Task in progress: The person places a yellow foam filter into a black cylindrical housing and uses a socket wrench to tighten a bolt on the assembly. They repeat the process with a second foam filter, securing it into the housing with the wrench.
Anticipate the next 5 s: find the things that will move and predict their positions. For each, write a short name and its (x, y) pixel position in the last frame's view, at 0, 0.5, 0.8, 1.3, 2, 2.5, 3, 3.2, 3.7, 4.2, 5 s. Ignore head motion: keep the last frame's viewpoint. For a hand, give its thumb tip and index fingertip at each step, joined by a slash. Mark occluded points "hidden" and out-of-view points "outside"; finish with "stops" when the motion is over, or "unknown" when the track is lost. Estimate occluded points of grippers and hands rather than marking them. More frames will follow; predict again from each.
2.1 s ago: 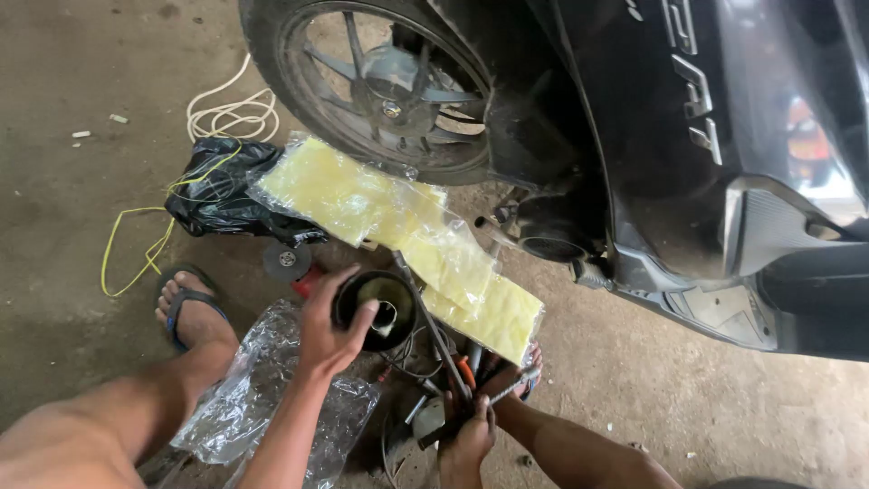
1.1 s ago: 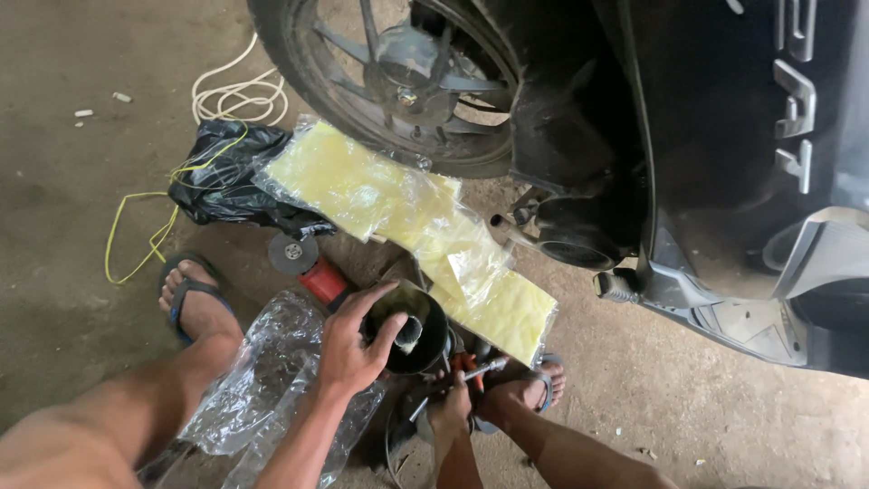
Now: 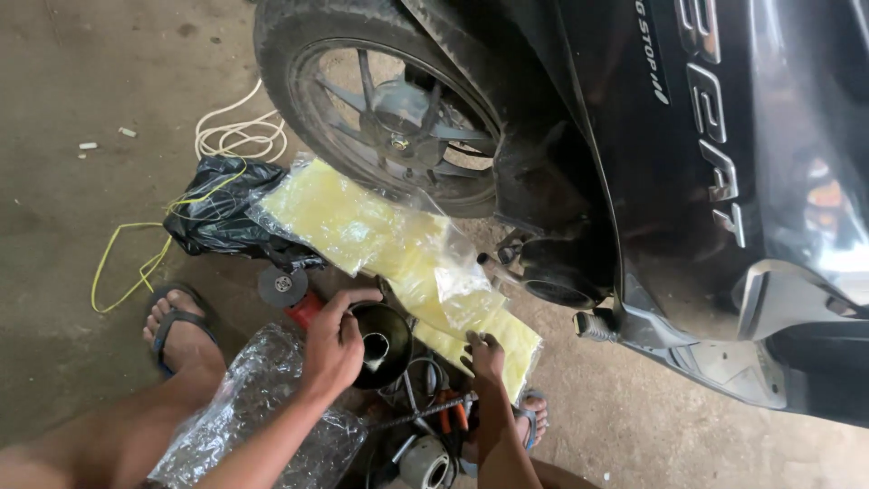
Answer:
black cylindrical muffler housing: (376, 345) (380, 332) (387, 341) (403, 340) (395, 337) (386, 337) (386, 337) (385, 337) (391, 330) (352, 303) (388, 328)
yellow foam sheet: (437, 283) (448, 347) (462, 440) (473, 315) (470, 322) (475, 318) (474, 320) (472, 318) (514, 334) (548, 376) (629, 352)
clear plastic sleeve: (451, 281) (452, 319) (461, 393) (456, 296) (455, 306) (456, 304) (455, 302) (454, 302) (459, 303) (408, 286) (326, 290)
left hand: (352, 320)/(387, 296) (350, 289)/(371, 275) (376, 300)/(382, 277) (414, 308)/(407, 274) (381, 299)/(382, 283) (376, 291)/(369, 282) (374, 293)/(369, 284) (372, 292)/(369, 282) (374, 281)/(378, 281) (315, 260)/(319, 250) (376, 283)/(369, 256)
right hand: (471, 331)/(475, 336) (488, 369)/(497, 364) (485, 319)/(481, 319) (482, 312)/(467, 317) (493, 388)/(490, 372) (505, 343)/(504, 348) (501, 347)/(509, 342) (493, 339)/(498, 346) (557, 367)/(560, 373) (614, 392)/(625, 388) (590, 337)/(591, 331)

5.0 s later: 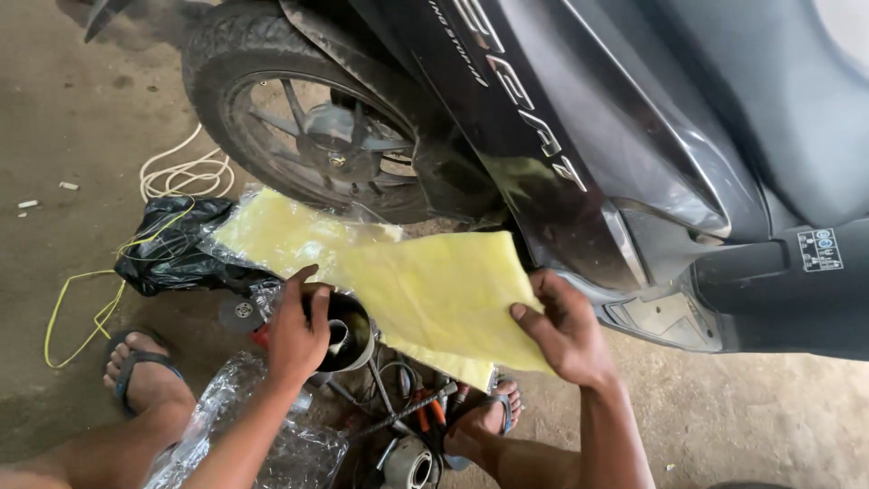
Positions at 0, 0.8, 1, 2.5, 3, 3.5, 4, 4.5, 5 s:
black cylindrical muffler housing: (342, 334) (356, 336) (356, 336) (347, 336) (353, 331) (361, 343) (353, 342) (355, 341) (362, 345)
yellow foam sheet: (441, 296) (462, 297) (463, 319) (465, 312) (385, 315) (407, 301) (405, 294) (409, 300) (432, 310)
left hand: (324, 293)/(316, 269) (350, 302)/(349, 272) (352, 304)/(343, 274) (359, 310)/(357, 293) (365, 308)/(362, 298) (350, 303)/(359, 294) (362, 310)/(366, 298) (371, 316)/(364, 296) (346, 311)/(366, 301)
right hand: (515, 312)/(516, 307) (542, 325)/(544, 316) (547, 343)/(549, 335) (550, 307)/(552, 265) (389, 329)/(402, 306) (433, 315)/(433, 290) (436, 306)/(442, 280) (430, 315)/(437, 286) (469, 327)/(457, 312)

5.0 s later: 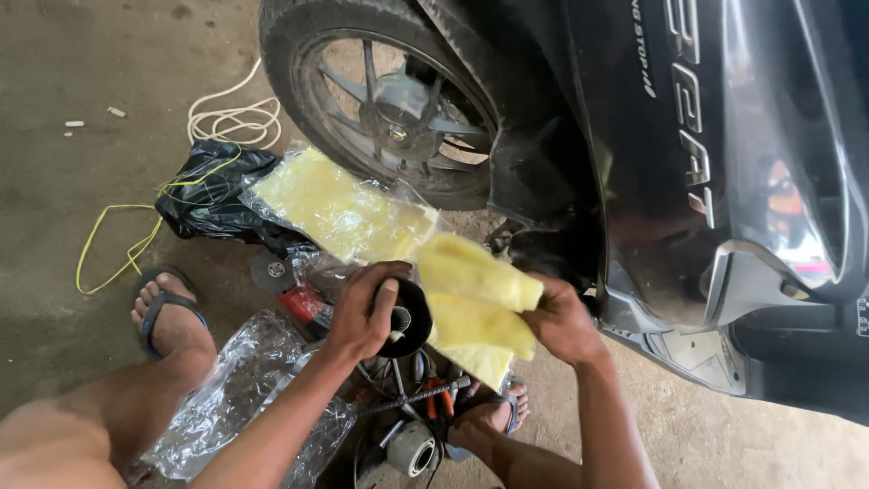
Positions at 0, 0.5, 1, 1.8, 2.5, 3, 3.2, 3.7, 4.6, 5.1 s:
black cylindrical muffler housing: (401, 319) (405, 325) (408, 324) (414, 322) (413, 312) (415, 299) (416, 298) (421, 304) (423, 301) (421, 292)
yellow foam sheet: (475, 296) (467, 351) (459, 340) (472, 334) (457, 343) (441, 337) (436, 338) (435, 341) (441, 331) (447, 324)
left hand: (391, 283)/(409, 276) (420, 312)/(417, 293) (435, 323)/(426, 291) (403, 317)/(415, 278) (404, 301)/(410, 273) (407, 305)/(411, 274) (406, 304)/(414, 268) (411, 305)/(417, 272) (414, 303)/(419, 270) (410, 298)/(412, 262)
right hand: (509, 319)/(502, 302) (530, 337)/(495, 338) (487, 311)/(465, 302) (488, 335)/(476, 307) (479, 320)/(469, 305) (424, 381)/(435, 308) (454, 364)/(431, 321) (435, 352)/(431, 336) (445, 356)/(440, 326) (461, 352)/(461, 306)

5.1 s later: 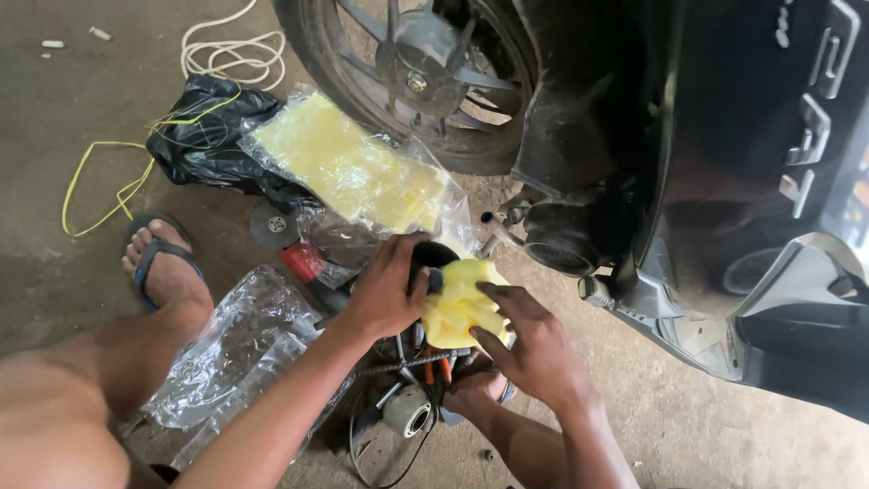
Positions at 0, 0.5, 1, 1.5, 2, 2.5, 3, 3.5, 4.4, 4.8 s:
black cylindrical muffler housing: (432, 269) (428, 270) (419, 269) (431, 281) (435, 286) (439, 296) (434, 293) (414, 292) (342, 241) (380, 255)
T-handle socket wrench: (401, 348) (401, 348) (401, 348) (401, 348) (401, 348) (401, 348) (401, 348) (397, 355) (442, 280) (541, 307)
yellow foam sheet: (462, 306) (454, 302) (451, 292) (460, 298) (455, 312) (445, 314) (434, 314) (424, 302) (356, 240) (396, 262)
left hand: (421, 274)/(424, 237) (416, 277)/(420, 240) (410, 271)/(412, 243) (423, 277)/(432, 245) (426, 284)/(435, 250) (427, 282)/(438, 248) (420, 285)/(430, 253) (407, 281)/(405, 247) (326, 229)/(308, 192) (369, 249)/(366, 209)
right hand: (475, 335)/(478, 287) (464, 335)/(462, 300) (451, 347)/(446, 303) (439, 368)/(442, 347) (467, 345)/(462, 308) (456, 358)/(448, 324) (463, 357)/(446, 318) (410, 390)/(407, 370) (476, 316)/(479, 317) (610, 328)/(624, 325)

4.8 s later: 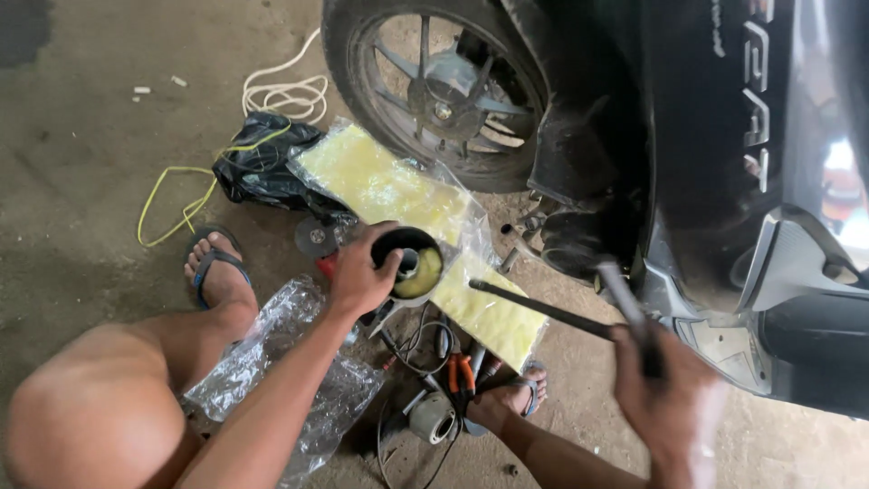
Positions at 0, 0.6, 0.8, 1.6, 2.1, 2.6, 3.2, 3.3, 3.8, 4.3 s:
black cylindrical muffler housing: (406, 265) (438, 277) (439, 279) (448, 291) (444, 290) (451, 298) (453, 302) (450, 301) (449, 306) (443, 303)
T-handle socket wrench: (557, 314) (596, 329) (589, 328) (481, 311) (498, 310) (517, 302) (496, 295) (495, 293) (496, 292) (491, 323)
yellow foam sheet: (421, 272) (447, 287) (449, 288) hidden hidden hidden hidden hidden hidden hidden
left hand: (397, 259)/(395, 222) (426, 270)/(426, 236) (426, 271)/(429, 239) (431, 291)/(439, 250) (435, 283)/(437, 249) (445, 289)/(447, 257) (443, 293)/(446, 260) (442, 292)/(443, 260) (439, 297)/(443, 268) (434, 291)/(434, 262)
right hand: (622, 333)/(635, 331) (703, 358)/(724, 328) (694, 361)/(711, 319) (504, 318)/(510, 298) (526, 308)/(533, 285) (552, 317)/(565, 275) (511, 292)/(526, 261) (513, 290)/(525, 258) (508, 291)/(518, 264) (511, 347)/(518, 308)

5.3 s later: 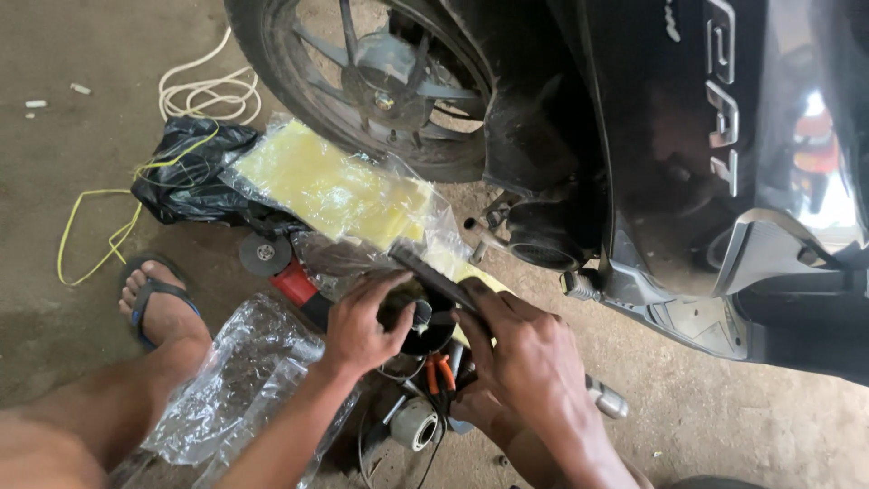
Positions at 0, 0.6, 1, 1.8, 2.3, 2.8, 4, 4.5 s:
black cylindrical muffler housing: (417, 315) (407, 306) (408, 308) (407, 312) (407, 314) (412, 310) (401, 301) (400, 302)
T-handle socket wrench: (455, 312) (466, 322) (464, 314) (447, 290) (450, 300) (457, 297) (438, 338) (411, 341)
left hand: (413, 303)/(412, 275) (396, 298)/(394, 263) (400, 300)/(395, 268) (397, 302)/(395, 269) (396, 306)/(397, 273) (401, 301)/(400, 269) (395, 295)/(389, 261) (391, 296)/(388, 264)
right hand: (468, 313)/(475, 293) (494, 327)/(503, 299) (489, 314)/(498, 287) (469, 300)/(480, 268) (472, 315)/(483, 280) (468, 304)/(479, 273) (454, 358)/(451, 339) (416, 357)/(417, 342)

